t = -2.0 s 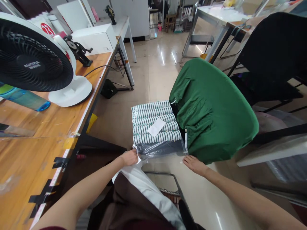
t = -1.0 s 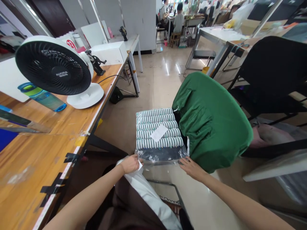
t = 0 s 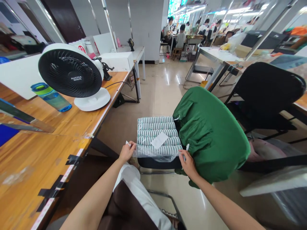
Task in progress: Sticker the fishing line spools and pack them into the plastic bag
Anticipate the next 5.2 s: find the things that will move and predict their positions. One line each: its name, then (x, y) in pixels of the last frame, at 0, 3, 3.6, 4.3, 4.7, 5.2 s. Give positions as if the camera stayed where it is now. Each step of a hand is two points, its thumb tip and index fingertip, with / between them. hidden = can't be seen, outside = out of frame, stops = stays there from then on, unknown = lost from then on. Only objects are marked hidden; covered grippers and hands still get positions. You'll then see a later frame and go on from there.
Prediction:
white sticker strip with round cutouts: (128, 144) (127, 146) (130, 142) (144, 131) (150, 135) (157, 142)
left hand: (135, 144)/(135, 149) (136, 143)/(134, 144) (137, 144)/(136, 143) (139, 122)/(145, 128) (145, 124)/(150, 134) (149, 130)/(150, 141)
right hand: (181, 154)/(180, 156) (181, 140)/(182, 142) (171, 142)/(180, 145) (172, 139)/(179, 144) (175, 137)/(179, 142) (165, 138)/(164, 141)

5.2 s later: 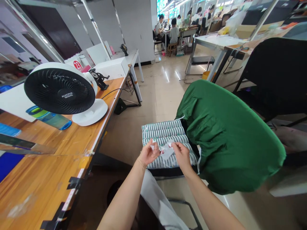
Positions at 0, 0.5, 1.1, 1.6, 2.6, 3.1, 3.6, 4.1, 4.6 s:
white sticker strip with round cutouts: (163, 149) (166, 154) (160, 158) (164, 163) (171, 171) (169, 174) (169, 170) (167, 170) (166, 170)
left hand: (152, 137)/(155, 150) (160, 150)/(160, 161) (152, 149)/(152, 156) (160, 158)/(160, 170) (169, 160)/(166, 164) (169, 161)/(167, 163) (169, 163)/(167, 167) (168, 158)/(165, 162) (168, 162)/(165, 165)
right hand: (172, 143)/(170, 147) (178, 145)/(176, 150) (169, 162)/(168, 151) (171, 151)/(170, 149) (176, 150)/(172, 147) (169, 159)/(168, 160) unknown

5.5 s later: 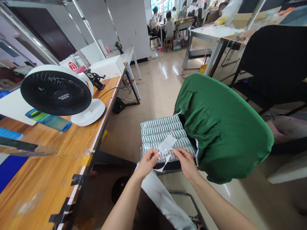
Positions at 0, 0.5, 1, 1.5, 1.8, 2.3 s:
white sticker strip with round cutouts: (164, 161) (164, 159) (164, 154) (165, 144) (165, 140) (165, 143)
left hand: (161, 153)/(159, 158) (159, 152)/(158, 155) (163, 155)/(162, 152) (158, 141)/(157, 145) (155, 136)/(157, 140) (154, 138)/(157, 141)
right hand: (172, 150)/(172, 152) (178, 147)/(174, 148) (171, 150)/(169, 153) (173, 140)/(172, 140) (173, 135)/(170, 133) (173, 136)/(171, 136)

